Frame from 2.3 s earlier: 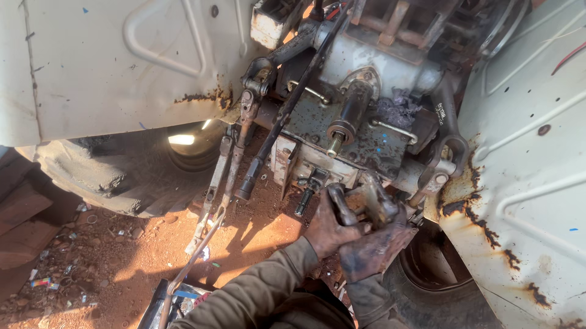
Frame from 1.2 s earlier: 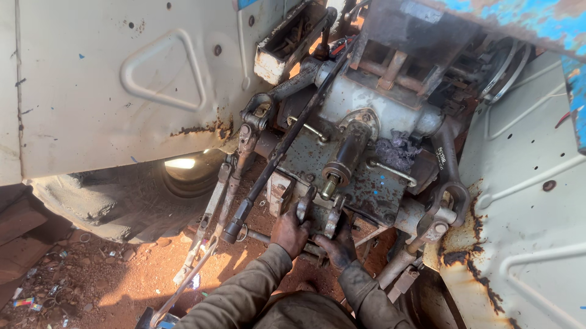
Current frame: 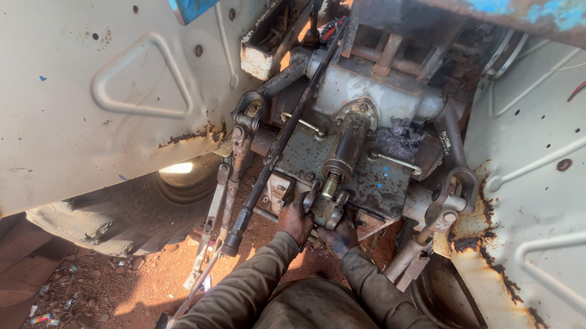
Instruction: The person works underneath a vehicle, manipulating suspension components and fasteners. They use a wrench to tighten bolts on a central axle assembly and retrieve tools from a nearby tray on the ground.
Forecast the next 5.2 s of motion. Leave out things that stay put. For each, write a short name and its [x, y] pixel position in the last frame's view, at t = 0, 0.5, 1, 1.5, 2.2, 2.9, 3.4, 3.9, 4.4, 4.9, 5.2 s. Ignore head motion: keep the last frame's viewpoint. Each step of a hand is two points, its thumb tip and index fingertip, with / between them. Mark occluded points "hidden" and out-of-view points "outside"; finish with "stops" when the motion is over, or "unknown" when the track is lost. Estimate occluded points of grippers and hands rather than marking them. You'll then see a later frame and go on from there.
forked metal hitch bracket: [323, 207] [323, 209] [321, 211] [321, 217] [317, 216] [412, 182] [384, 166] hidden hidden hidden hidden
left hand: [310, 216]/[304, 195] [307, 214]/[303, 194] [309, 214]/[301, 199] [311, 211]/[302, 198] [304, 225]/[299, 207] [394, 210]/[382, 177] [387, 214]/[372, 184] outside outside outside outside
right hand: [317, 226]/[322, 208] [314, 226]/[332, 210] [333, 238]/[346, 221] [340, 248]/[351, 231] [312, 229]/[344, 206] [420, 184]/[439, 164] [394, 153]/[402, 144] unknown

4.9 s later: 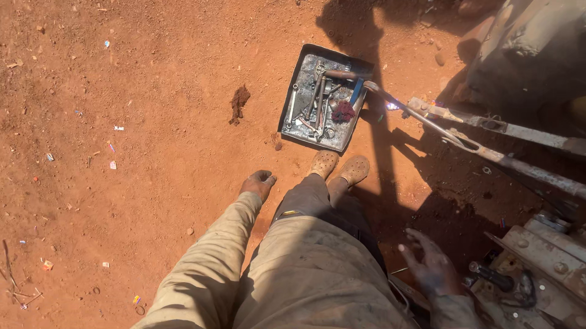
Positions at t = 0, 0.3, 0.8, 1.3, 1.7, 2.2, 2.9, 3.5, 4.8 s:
long steel rod with brass-colored collar: [320, 103] [320, 103] [320, 103] [320, 103] [320, 103] [320, 103] [326, 92] [327, 106] [282, 96]
left hand: [274, 178]/[267, 175] [239, 203]/[233, 201] [257, 196]/[254, 195] [311, 184]/[310, 184] [316, 183]/[317, 184] [317, 179]/[319, 182] [322, 169]/[324, 175] [315, 169]/[319, 172] [288, 143]/[287, 140]
right hand: [404, 246]/[412, 231] [391, 197]/[398, 185] [368, 187]/[373, 179] [335, 125]/[343, 118] [317, 121]/[323, 105] [300, 118]/[311, 102] [317, 102]/[327, 85] [320, 121]/[323, 109] [303, 122]/[311, 118]

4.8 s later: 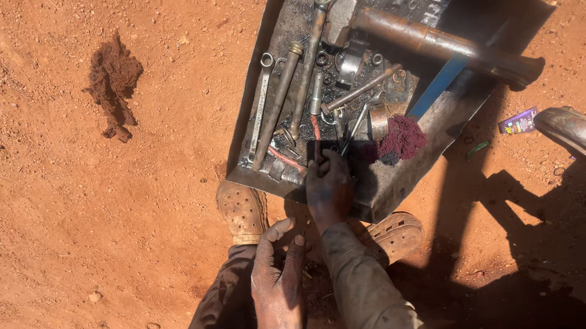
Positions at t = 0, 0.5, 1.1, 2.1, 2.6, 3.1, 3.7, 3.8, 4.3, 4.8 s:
steel hitch pin: hidden hidden [338, 208] outside outside outside outside outside outside outside
offset ring wrench: [354, 133] [346, 142] [319, 132] stops
left hand: [299, 236]/[293, 220] [299, 242]/[298, 225] [277, 244]/[279, 242] outside/[309, 317] outside outside outside outside outside outside
right hand: [312, 164]/[325, 154] [338, 169]/[344, 159] [345, 219]/[351, 220] outside outside outside outside outside outside outside

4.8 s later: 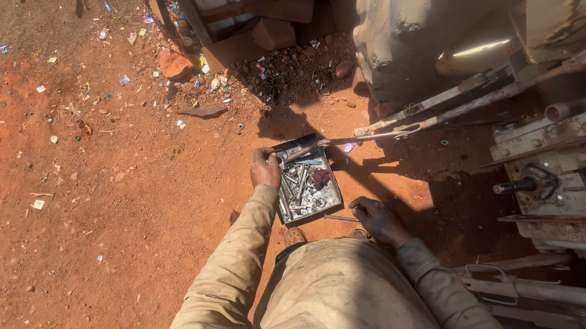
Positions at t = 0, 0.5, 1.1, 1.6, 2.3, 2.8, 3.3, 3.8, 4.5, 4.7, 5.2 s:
steel hitch pin: [342, 218] [342, 157] [355, 150] [352, 154] [416, 217] [556, 259] outside outside outside outside outside
small retaining pin with clip: hidden [344, 147] [360, 139] hidden hidden hidden hidden hidden hidden outside outside
left hand: [274, 152]/[272, 151] [271, 151]/[257, 146] [280, 208]/[272, 211] [284, 206]/[275, 208] [407, 203]/[410, 189] [544, 224]/[542, 227] outside outside outside outside outside
right hand: [355, 210]/[354, 207] [375, 200]/[377, 197] [352, 140]/[356, 138] [349, 156]/[355, 148] [424, 230]/[424, 217] outside outside outside outside outside outside

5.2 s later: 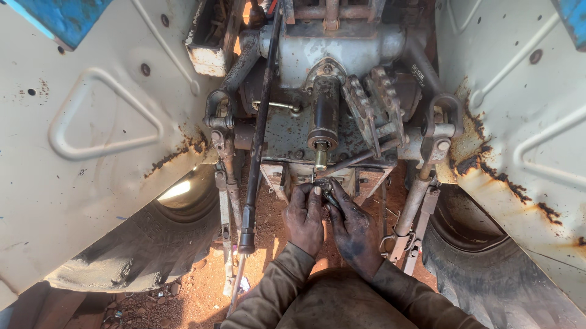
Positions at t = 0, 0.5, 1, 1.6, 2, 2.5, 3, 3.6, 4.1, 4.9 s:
forked metal hitch bracket: [375, 110] [375, 110] [375, 110] [375, 110] [369, 113] [370, 116] [361, 183] [324, 194] [318, 200] [314, 204]
steel hitch pin: [331, 198] [347, 196] [363, 189] [384, 186] [405, 101] hidden hidden [342, 206] [337, 183] [334, 182]
small retaining pin with clip: [320, 185] hidden hidden [291, 125] [277, 139] stops
left hand: [317, 191]/[317, 191] [323, 184]/[326, 185] [291, 154]/[290, 155] [291, 132]/[277, 130] [376, 126]/[345, 122] [374, 118]/[369, 125] [356, 199]/[323, 169] [310, 211]/[294, 183] [300, 209]/[289, 183] [298, 212]/[287, 191]
right hand: [329, 207]/[334, 180] [340, 201]/[345, 187] [356, 196]/[354, 191] [376, 187]/[377, 188] [385, 111]/[397, 108] [386, 127]/[395, 122] [361, 204]/[374, 194] [326, 212]/[334, 206] [342, 195]/[339, 180] [336, 190]/[334, 179]

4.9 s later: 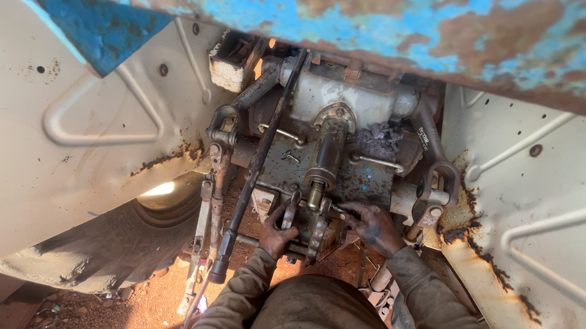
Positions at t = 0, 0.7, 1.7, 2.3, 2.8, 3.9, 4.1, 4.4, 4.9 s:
forked metal hitch bracket: [305, 224] [303, 228] [305, 225] [301, 224] [297, 230] [306, 260] [305, 259] [304, 261] [291, 257]
steel hitch pin: [341, 210] [338, 212] [339, 212] [335, 209] [324, 209] [350, 257] [349, 257] [347, 258] [367, 265]
left hand: [296, 231]/[288, 207] [296, 234]/[289, 207] [297, 230]/[287, 208] [294, 230]/[281, 205] [290, 234]/[279, 208] [295, 264]/[291, 234] [294, 266]/[291, 234] [293, 268]/[290, 236] [284, 263]/[281, 233]
right hand: [342, 219]/[341, 207] [340, 218]/[343, 211] [344, 214]/[344, 206] [340, 205]/[343, 206] [332, 209]/[333, 210] [353, 264]/[356, 258] [352, 265]/[355, 261] [350, 268]/[353, 261] [372, 270]/[372, 262]

